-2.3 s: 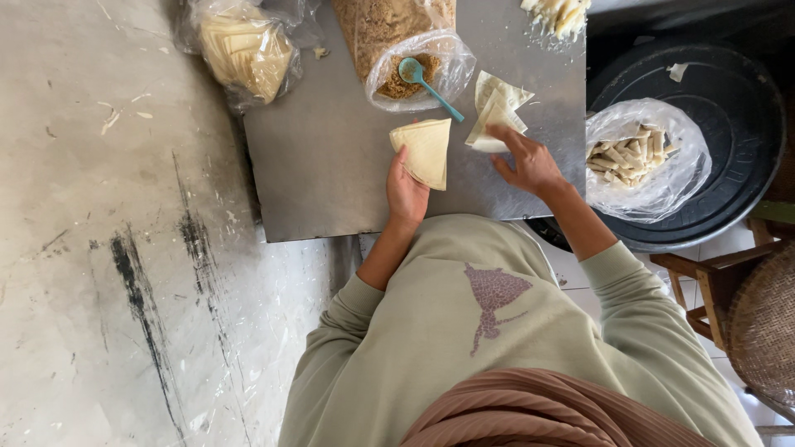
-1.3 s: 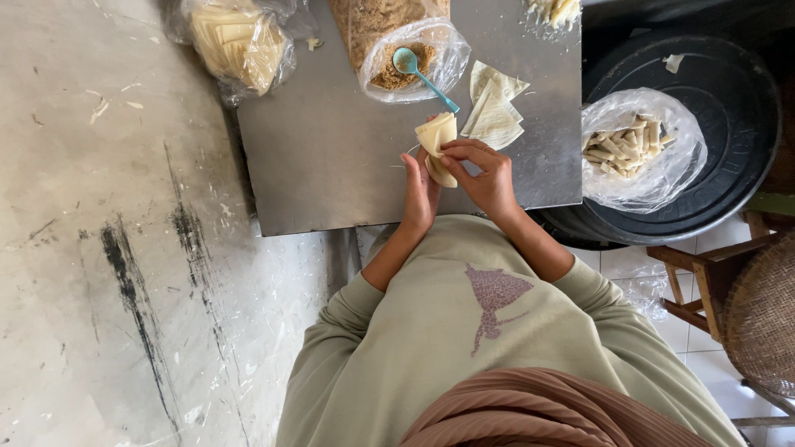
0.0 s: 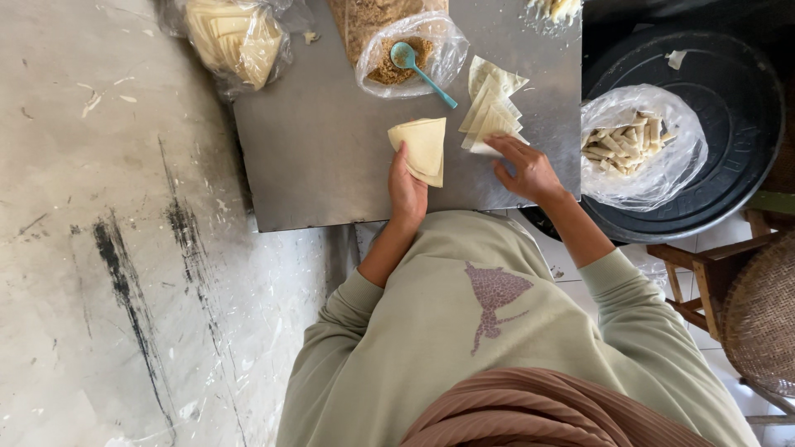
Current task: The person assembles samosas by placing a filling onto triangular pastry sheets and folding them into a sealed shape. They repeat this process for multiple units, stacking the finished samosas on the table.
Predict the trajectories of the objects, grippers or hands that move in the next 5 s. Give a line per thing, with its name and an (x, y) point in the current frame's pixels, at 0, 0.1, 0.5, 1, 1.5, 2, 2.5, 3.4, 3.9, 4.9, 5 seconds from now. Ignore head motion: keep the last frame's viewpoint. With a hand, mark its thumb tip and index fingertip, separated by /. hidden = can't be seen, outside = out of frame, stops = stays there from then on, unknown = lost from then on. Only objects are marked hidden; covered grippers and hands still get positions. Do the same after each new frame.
stack of triangular pastry sheets: (421, 148) (424, 146) (444, 141) (441, 158) (421, 160) (434, 157) (420, 141) (453, 142) (448, 159) (442, 164) (440, 163)
thin triangular pastry sheet: hidden hidden hidden (482, 128) (492, 154) (492, 160) hidden hidden hidden hidden hidden
left hand: (400, 144)/(411, 125) (399, 144)/(416, 124) (398, 150)/(445, 132) (431, 155)/(437, 143) (404, 157)/(410, 146) (410, 154)/(423, 142) (403, 154)/(414, 139) (428, 158)/(452, 153) (454, 167)/(453, 154) (440, 163)/(443, 157) (436, 163)/(440, 156)
right hand: (501, 162)/(490, 143) (494, 160)/(493, 136) (442, 166)/(450, 147) (502, 123)/(494, 124) (513, 171)/(487, 157) (489, 178)/(489, 155) (492, 151)/(490, 144) (454, 175)/(457, 162) (506, 145)/(498, 147) (492, 149)/(493, 140) (484, 150)/(483, 142)

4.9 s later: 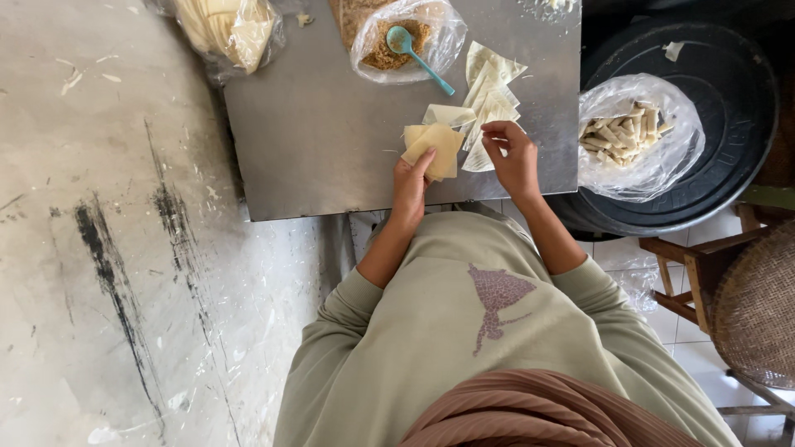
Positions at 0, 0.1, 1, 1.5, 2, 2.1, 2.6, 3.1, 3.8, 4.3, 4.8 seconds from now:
stack of triangular pastry sheets: (434, 149) (432, 148) (434, 143) (437, 142) (398, 136) (395, 136) (403, 134) stops
thin triangular pastry sheet: (448, 118) (445, 107) (445, 107) (445, 107) (445, 107) (445, 107) (452, 106) (430, 118) hidden hidden hidden
thin triangular pastry wrapper: hidden hidden (463, 139) (482, 137) (486, 144) (486, 146) (497, 157) (536, 172) stops
left hand: (431, 149)/(435, 143) (427, 149)/(432, 142) (439, 145)/(443, 135) (443, 142)/(445, 133) (394, 137)/(385, 133) (392, 136)/(376, 130) (435, 106)/(420, 96) (416, 117)/(406, 114) (439, 157)/(426, 146) (449, 161)/(443, 155) (526, 165)/(494, 124)
right hand: (484, 136)/(485, 126) (476, 136)/(475, 127) (490, 132)/(473, 135) (508, 129)/(493, 130) (506, 171)/(482, 155) (506, 176)/(480, 161) (494, 187)/(483, 163) (542, 138)/(543, 119) (590, 38)/(565, 9) (602, 42)/(579, 21) (533, 158)/(511, 144)

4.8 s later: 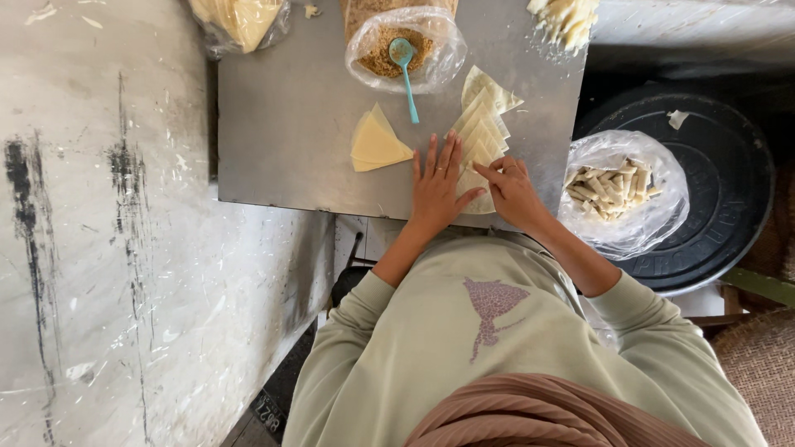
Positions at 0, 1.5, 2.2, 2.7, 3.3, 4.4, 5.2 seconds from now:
right hand: (495, 183)/(475, 165) (514, 155)/(473, 153) (569, 82)/(529, 48) (606, 69)/(575, 52) (532, 99)/(504, 99) (520, 134)/(471, 134) (601, 45)/(560, 20)

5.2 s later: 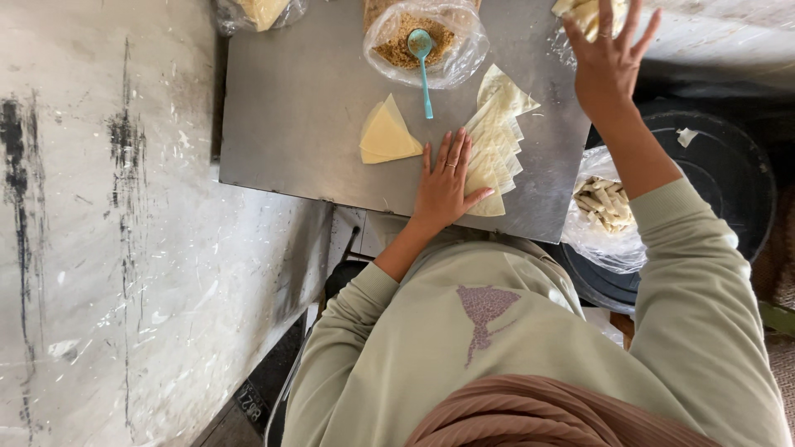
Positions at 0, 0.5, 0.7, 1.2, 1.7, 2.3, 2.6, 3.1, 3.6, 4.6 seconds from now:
left hand: (491, 191)/(466, 138) (491, 190)/(465, 138) (491, 188)/(465, 136) (491, 189)/(466, 137) (490, 188)/(464, 136) (477, 176)/(472, 139) (470, 171)/(465, 137) (452, 176)/(451, 137) (449, 179)/(447, 139) (435, 185)/(423, 169)
right hand: (613, 56)/(576, 28) (602, 90)/(584, 53) (608, 108)/(572, 82) (546, 98)/(510, 80) (538, 129)/(497, 107) (526, 174)/(491, 179) (497, 194)/(488, 176) (476, 228)/(492, 182) (465, 190)/(465, 185) (430, 80)/(433, 74)

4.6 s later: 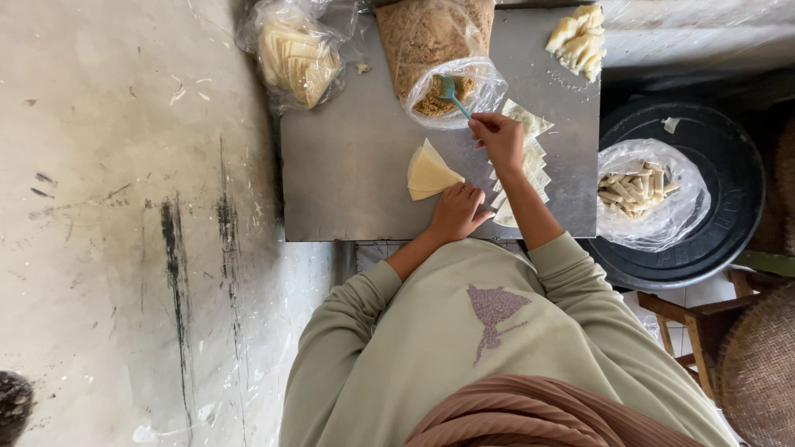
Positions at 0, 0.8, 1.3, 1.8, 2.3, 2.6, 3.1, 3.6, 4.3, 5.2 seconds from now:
teal plastic spoon: (457, 102) (526, 186) (532, 212) (534, 209) (453, 92) (450, 98) stops
thin triangular pastry wrapper: (509, 210) (509, 210) (509, 210) (509, 210) (498, 201) (503, 200) (502, 204) (499, 196) stops
left hand: (491, 214)/(478, 202) (492, 213)/(478, 202) (489, 209)/(484, 207) (499, 218)/(487, 200) (494, 218)/(490, 198) (490, 216)/(487, 193) (492, 223)/(496, 210) (497, 199)/(494, 195) (494, 194)/(488, 189) (498, 189)/(491, 185)
right hand: (472, 123)/(473, 117) (549, 205)/(545, 198) (559, 227)/(558, 218) (564, 227)/(563, 223) (483, 118)/(482, 108) (522, 190)/(535, 190) (518, 214)/(529, 203) (508, 198)/(515, 185) (512, 198)/(519, 190) (514, 192)/(515, 187)

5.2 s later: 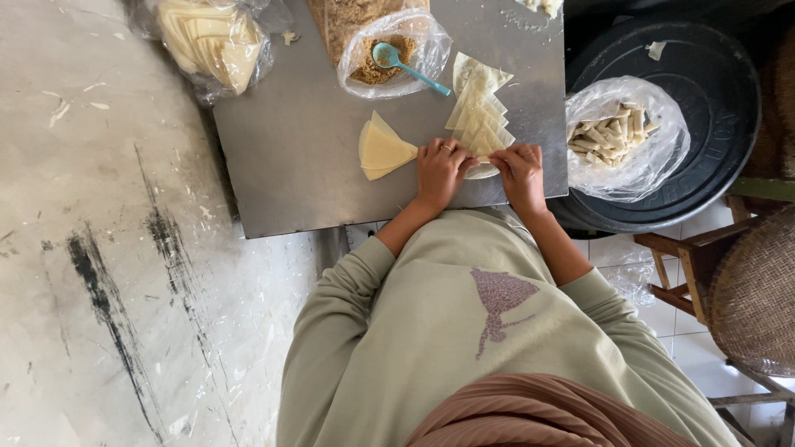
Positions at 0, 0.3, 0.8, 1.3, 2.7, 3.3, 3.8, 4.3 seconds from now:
thin triangular pastry wrapper: (483, 156) (480, 148) (487, 133) (597, 122) hidden hidden hidden hidden
left hand: (477, 161)/(469, 158) (477, 156)/(463, 144) (471, 167)/(460, 161) (472, 168)/(462, 165) (439, 150)/(427, 139) (440, 153)/(432, 145) (440, 154)/(431, 145) (434, 155)/(427, 145)
right hand: (495, 162)/(495, 156) (505, 172)/(490, 148) (509, 140)/(508, 115) (606, 132)/(611, 128) (430, 84)/(431, 62) (427, 77)/(428, 67) stops

